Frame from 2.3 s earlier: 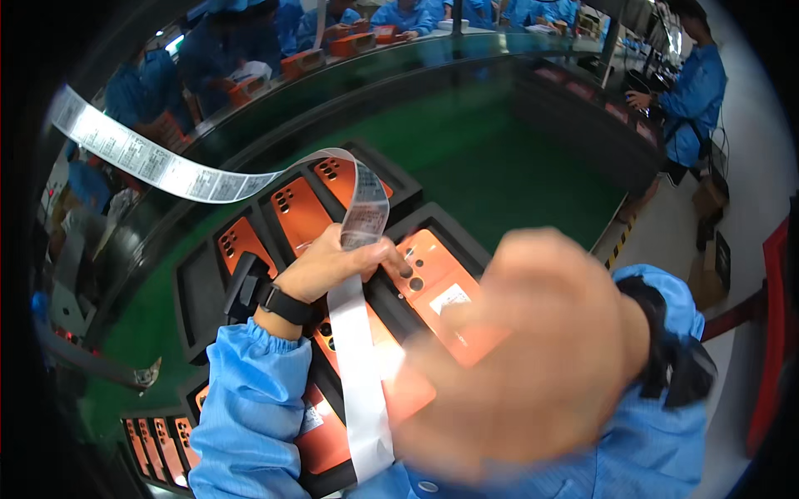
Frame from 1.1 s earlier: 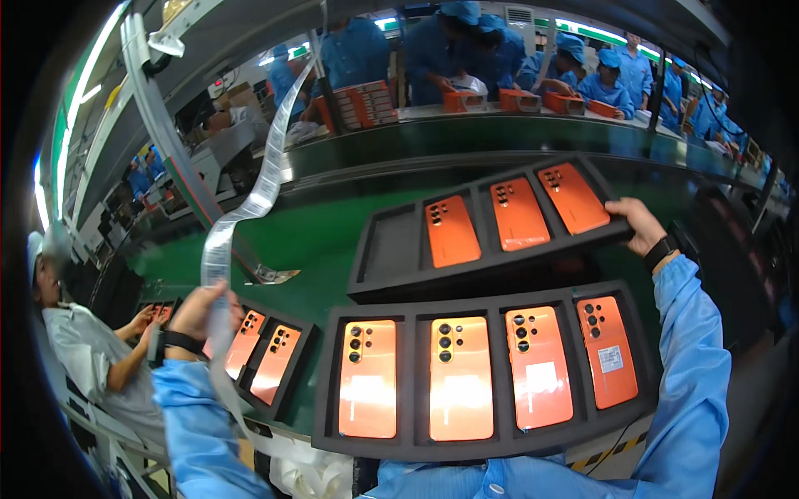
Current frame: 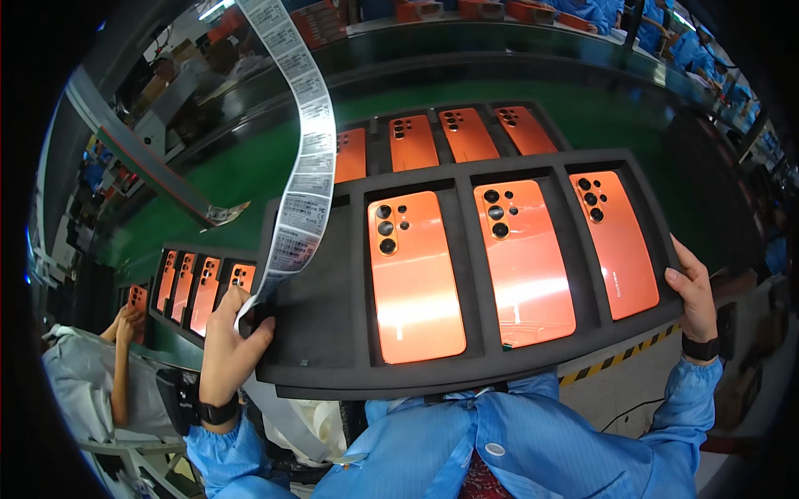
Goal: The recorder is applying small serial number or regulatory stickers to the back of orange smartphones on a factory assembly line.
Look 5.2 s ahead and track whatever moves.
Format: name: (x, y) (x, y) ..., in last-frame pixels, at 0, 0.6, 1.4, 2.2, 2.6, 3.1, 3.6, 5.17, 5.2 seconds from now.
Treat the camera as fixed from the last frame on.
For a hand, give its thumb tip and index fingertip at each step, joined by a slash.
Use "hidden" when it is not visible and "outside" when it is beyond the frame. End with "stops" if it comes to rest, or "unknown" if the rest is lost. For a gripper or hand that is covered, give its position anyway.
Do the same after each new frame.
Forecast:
long strip of printed labels: (303, 206) (211, 225) (240, 251) (134, 331) (156, 300) (216, 258) (238, 239) (206, 291) (194, 296)
black foam tray of orange phones: (468, 272) (419, 273) stops
orange smartphone: hidden (128, 311) (128, 311) (128, 311) (128, 311) (274, 313) (287, 301) (278, 299) (278, 299)
left hand: (269, 322)/(254, 313) (223, 328)/(227, 308) (358, 380)/(386, 326) outside/(189, 473) (176, 471)/(182, 455) (294, 404)/(295, 394) (309, 407)/(309, 401) (271, 407)/(280, 350) (274, 408)/(280, 348)
right hand: (669, 271)/(658, 231) (699, 212)/(697, 171) (360, 363)/(325, 343) (467, 264)/(424, 225) (377, 314)/(367, 285) (315, 365)/(290, 323) (337, 374)/(314, 335) (275, 376)/(232, 349) (280, 393)/(235, 361)

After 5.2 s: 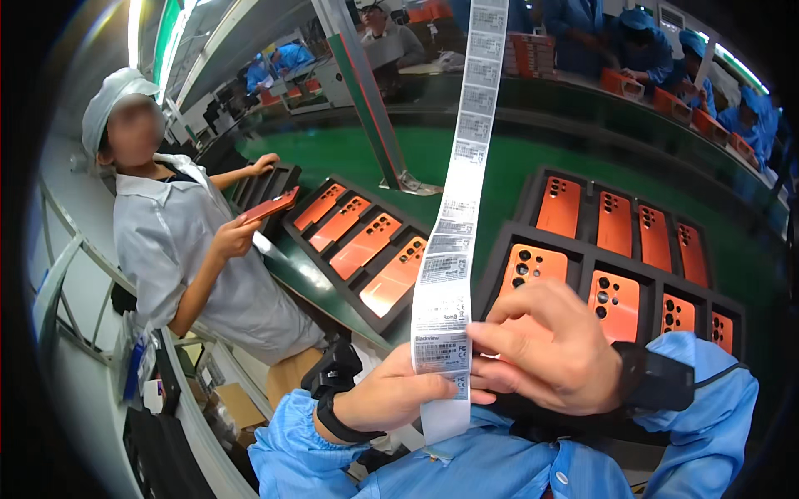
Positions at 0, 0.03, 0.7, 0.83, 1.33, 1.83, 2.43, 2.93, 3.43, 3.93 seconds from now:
long strip of printed labels: (449, 256) (444, 255) (464, 222) (463, 220) (470, 258) (478, 256) (418, 225) (565, 270) (520, 222) (559, 239)
small printed sticker: hidden hidden hidden hidden (487, 343) (490, 346) (523, 361) (624, 329) (625, 306) (633, 291)
left hand: (456, 388)/(489, 343) (457, 389)/(490, 341) (485, 334)/(526, 318) (485, 331)/(527, 313) (486, 317)/(530, 303) (483, 313)/(526, 302) (402, 238)/(455, 238) (470, 385)/(480, 360) (485, 387)/(493, 367) (473, 385)/(483, 367)
right hand: (498, 365)/(486, 326) (488, 380)/(477, 337) (510, 378)/(490, 362) (517, 382)/(494, 367) (523, 384)/(507, 364) (517, 373)/(504, 351) (565, 376)/(566, 352) (643, 322)/(648, 307) (637, 305)/(644, 296) (652, 284)/(652, 275)

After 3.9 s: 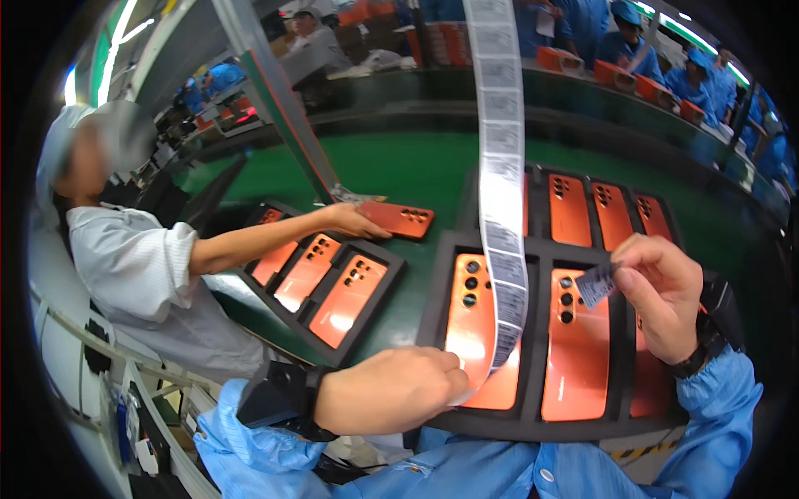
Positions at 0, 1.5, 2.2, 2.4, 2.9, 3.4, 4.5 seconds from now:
long strip of printed labels: (503, 237) (494, 257) (493, 164) (486, 167) (498, 167) (489, 167) (497, 198)
small printed sticker: (595, 284) (591, 315) (481, 339) (480, 342) (480, 342) hidden (484, 338)
left hand: (440, 406)/(446, 387) (441, 378)/(440, 371) (478, 214)/(471, 211) (478, 213)/(472, 209) (479, 214)/(472, 211) (478, 213)/(471, 210) (439, 283)/(441, 270)
right hand: (616, 274)/(615, 264) (613, 306)/(607, 293) (484, 332)/(497, 327) (486, 330)/(492, 327) (485, 332)/(491, 327) unknown

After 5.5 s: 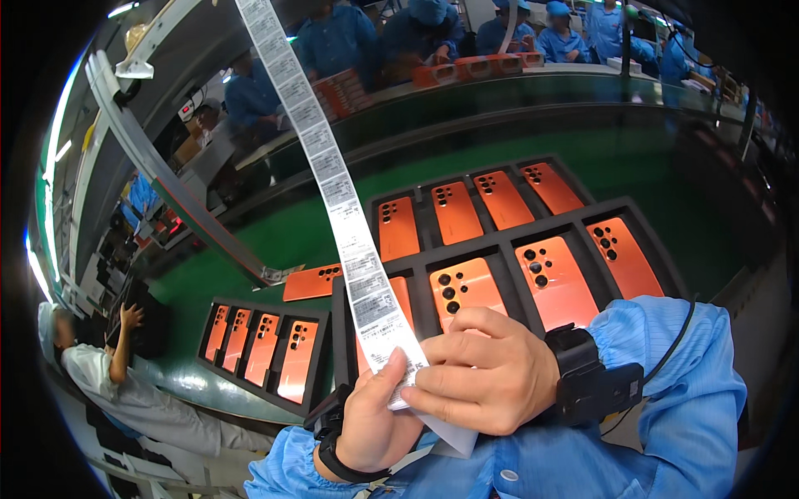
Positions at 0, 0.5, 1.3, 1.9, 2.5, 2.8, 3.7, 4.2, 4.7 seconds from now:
long strip of printed labels: (353, 243) (360, 265) (357, 200) (353, 260) (449, 228) (403, 205) stops
small printed sticker: (402, 380) (477, 365) (503, 286) (522, 267) (551, 275) (475, 336) (473, 337) (475, 340) (473, 329)
left hand: (392, 353)/(430, 335) (394, 309)/(423, 275) (456, 410)/(458, 379) (459, 402)/(465, 385) (455, 329)/(460, 317) (427, 226)/(431, 239) stops
right hand: (444, 393)/(417, 385) (502, 373)/(487, 361) (510, 294)/(518, 276) (536, 276)/(538, 262) (572, 260)/(559, 247) (482, 331)/(486, 324) (475, 333)/(487, 327) (477, 335)/(484, 330) (467, 319)/(477, 298)

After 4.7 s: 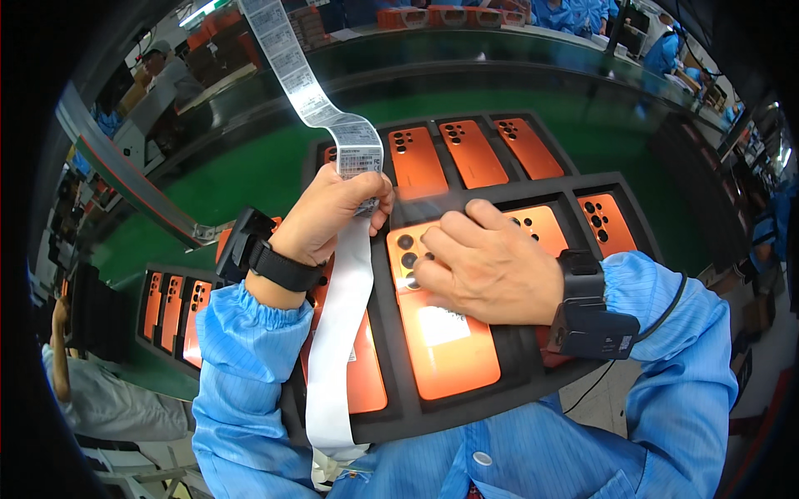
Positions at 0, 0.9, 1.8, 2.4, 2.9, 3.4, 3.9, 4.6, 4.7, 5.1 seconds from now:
long strip of printed labels: (357, 150) (378, 182) (424, 182) (400, 186) (409, 140) (418, 168) (432, 157) (514, 135) (471, 133) (469, 134)
small printed sticker: hidden hidden (473, 355) (501, 368) (698, 246) (681, 217) (666, 217) (618, 239) (593, 272) (564, 290)
left hand: (383, 185)/(389, 201) (451, 348)/(477, 285) (423, 255)/(477, 250) (406, 226)/(459, 217) (551, 361)/(543, 336) (539, 362)/(536, 348) (548, 359)/(546, 346) (515, 205)/(511, 202) (498, 179)/(496, 182) (496, 169)/(492, 174)
right hand: (432, 299)/(446, 275) (464, 354)/(446, 281) (495, 328)/(489, 310) (521, 350)/(512, 337) (670, 250)/(686, 221) (651, 224)/(658, 207) (644, 214)/(649, 203) (605, 237)/(593, 233) (582, 269)/(575, 260) (546, 289)/(551, 283)

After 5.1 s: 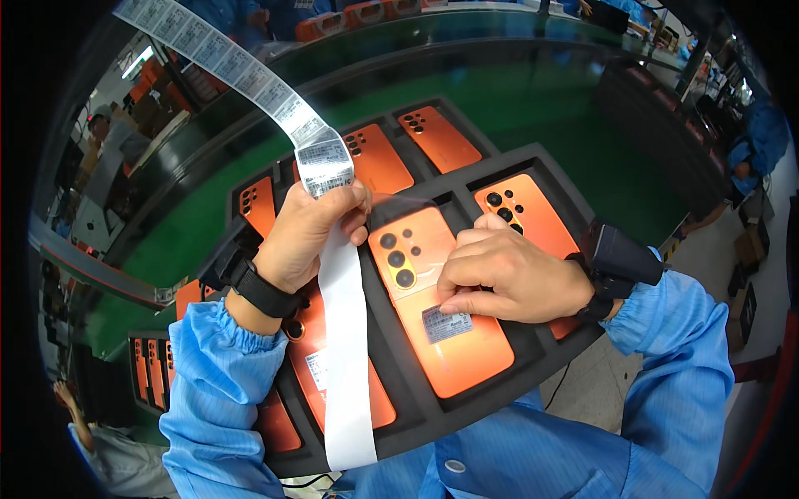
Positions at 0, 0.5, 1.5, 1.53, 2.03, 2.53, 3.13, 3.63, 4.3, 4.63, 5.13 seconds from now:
long strip of printed labels: (322, 160) (322, 160) (329, 160) (328, 161) (323, 165) (341, 179) (310, 171) (297, 190) (375, 131) (364, 130) (349, 162)
small printed sticker: hidden hidden hidden hidden hidden hidden (406, 279) (403, 302) (621, 212) (626, 207) (604, 195)
left hand: (361, 189)/(363, 193) (362, 190)/(362, 195) (368, 193)/(366, 196) (369, 193)/(367, 196) (364, 194)/(365, 205) (406, 274)/(446, 224) (382, 225)/(441, 214) (389, 233)/(445, 223) (553, 319)/(542, 302) (550, 325)/(541, 308) (543, 336)/(548, 311)
right hand: (448, 311)/(458, 301) (445, 309)/(449, 300) (447, 315)/(448, 281) (446, 310)/(445, 271) (438, 282)/(406, 177) (448, 255)/(429, 177) (444, 274)/(433, 264) (444, 291)/(436, 288) (639, 212)/(651, 196) (639, 201)/(643, 190) (622, 195)/(623, 186)

